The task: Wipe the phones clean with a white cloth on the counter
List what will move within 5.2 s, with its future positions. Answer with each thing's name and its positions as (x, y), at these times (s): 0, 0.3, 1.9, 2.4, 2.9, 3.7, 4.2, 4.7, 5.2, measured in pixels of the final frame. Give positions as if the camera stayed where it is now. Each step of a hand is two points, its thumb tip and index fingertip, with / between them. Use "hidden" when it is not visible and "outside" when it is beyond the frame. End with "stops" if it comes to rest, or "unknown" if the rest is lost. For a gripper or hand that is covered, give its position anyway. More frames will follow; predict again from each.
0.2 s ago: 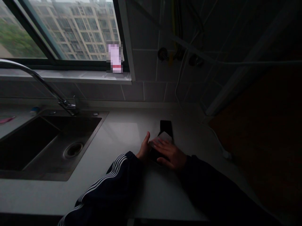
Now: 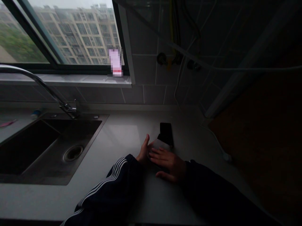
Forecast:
lilac-backed smartphone: (157, 148) (157, 149) (159, 154) (159, 153) (160, 153) (160, 152) (161, 151) (159, 148) (159, 149)
white cloth: (158, 147) (156, 152) (160, 144) (162, 142) (161, 140) (161, 140) (163, 138) (158, 146) (163, 138)
right hand: (156, 177)/(149, 160) (158, 171)/(151, 157) (160, 157)/(154, 148) (162, 149)/(158, 140) (161, 151)/(158, 140) (164, 147)/(159, 138) (167, 144)/(162, 136) (159, 157)/(153, 150) (167, 143)/(162, 135)

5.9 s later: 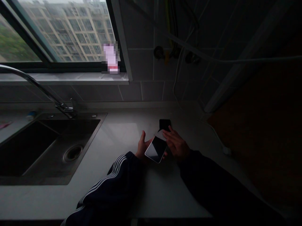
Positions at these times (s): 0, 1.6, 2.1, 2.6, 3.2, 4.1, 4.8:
white cloth: (163, 135) (154, 154) (156, 146) (159, 137) (161, 136) (164, 133) (166, 131)
right hand: (167, 141)/(160, 134) (155, 177)/(149, 157) (157, 165)/(152, 150) (158, 155)/(157, 136) (159, 152)/(159, 135) (163, 145)/(163, 132) (162, 146)/(163, 133)

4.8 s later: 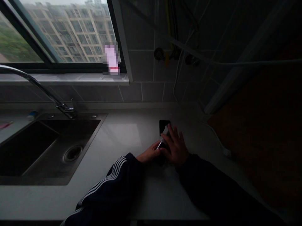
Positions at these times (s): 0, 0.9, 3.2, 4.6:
lilac-backed smartphone: (163, 147) (160, 141) (154, 134) (152, 133)
white cloth: (166, 132) (167, 130) (158, 147) (158, 148)
left hand: (163, 152)/(170, 141) (154, 134)/(164, 134) (153, 133)/(158, 132) (150, 133)/(153, 129)
right hand: (161, 147)/(163, 134) (168, 139)/(167, 128) (162, 152)/(157, 144) (161, 152)/(157, 142)

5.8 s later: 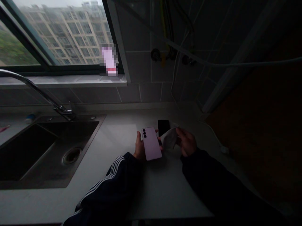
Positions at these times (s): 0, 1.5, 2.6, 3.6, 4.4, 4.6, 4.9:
lilac-backed smartphone: (151, 144) (156, 149) (158, 150) (157, 146) stops
white cloth: (168, 139) (154, 144) (157, 138) (155, 137) (155, 145) (151, 146) (156, 139)
left hand: (139, 131)/(156, 130) (148, 132)/(163, 134) (150, 133)/(165, 136) (149, 132)/(165, 135) (146, 130)/(161, 132) stops
right hand: (176, 128)/(174, 130) (156, 156)/(152, 143) (160, 147)/(158, 133) (160, 145)/(156, 133) (155, 153)/(150, 142) (150, 159)/(147, 147) (154, 151)/(151, 139)

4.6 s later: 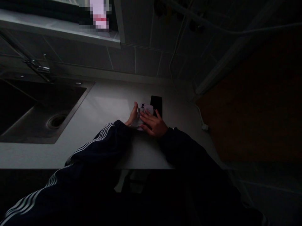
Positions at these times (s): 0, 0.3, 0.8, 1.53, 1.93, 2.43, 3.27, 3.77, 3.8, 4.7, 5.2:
lilac-backed smartphone: (145, 118) (147, 119) (146, 123) (143, 117) (142, 117) (143, 111) (139, 106) (139, 109) stops
white cloth: (142, 118) (147, 112) (144, 117) (143, 123) (140, 125) (148, 117) (152, 119) (168, 110) (167, 110) (166, 110) (169, 116)
left hand: (137, 103)/(154, 107) (138, 104)/(154, 108) (138, 105)/(153, 108) (131, 104)/(152, 107) (130, 105)/(150, 106) (137, 101)/(148, 102) (136, 105)/(132, 98) (136, 105)/(133, 98) (136, 105)/(133, 98) (145, 115)/(142, 102) (144, 115)/(143, 105)
right hand: (140, 128)/(138, 118) (144, 122)/(143, 112) (144, 124)/(141, 113) (144, 127)/(139, 125) (141, 132)/(137, 125) (149, 122)/(144, 117) (157, 113)/(157, 116) (162, 110)/(166, 114) (161, 110)/(166, 114) (162, 108)/(163, 114) (181, 104)/(170, 104)

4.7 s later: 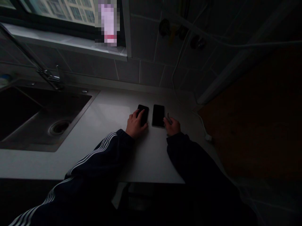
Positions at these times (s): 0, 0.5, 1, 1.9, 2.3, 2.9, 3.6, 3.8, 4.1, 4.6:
black smartphone: (158, 116) (158, 116) (158, 116) (159, 116) (158, 115) (152, 119) (159, 127) (156, 126) stops
white cloth: (168, 119) (171, 125) (171, 125) (170, 126) (169, 126) (171, 124) (176, 115) (156, 119) (155, 118) (158, 117)
left hand: (146, 124)/(144, 110) (146, 123)/(145, 113) (147, 123)/(145, 114) (157, 115)/(153, 111) (157, 120)/(155, 115) (150, 117)/(156, 117) (151, 116)/(163, 121) (148, 114)/(161, 118) stops
right hand: (164, 117)/(165, 123) (182, 113)/(171, 113) (180, 114)/(170, 114) (177, 116)/(171, 114) (176, 115)/(170, 114) (181, 115)/(173, 112) (171, 116)/(170, 109) (158, 126)/(156, 115) (156, 125)/(154, 119) (156, 125)/(153, 119)

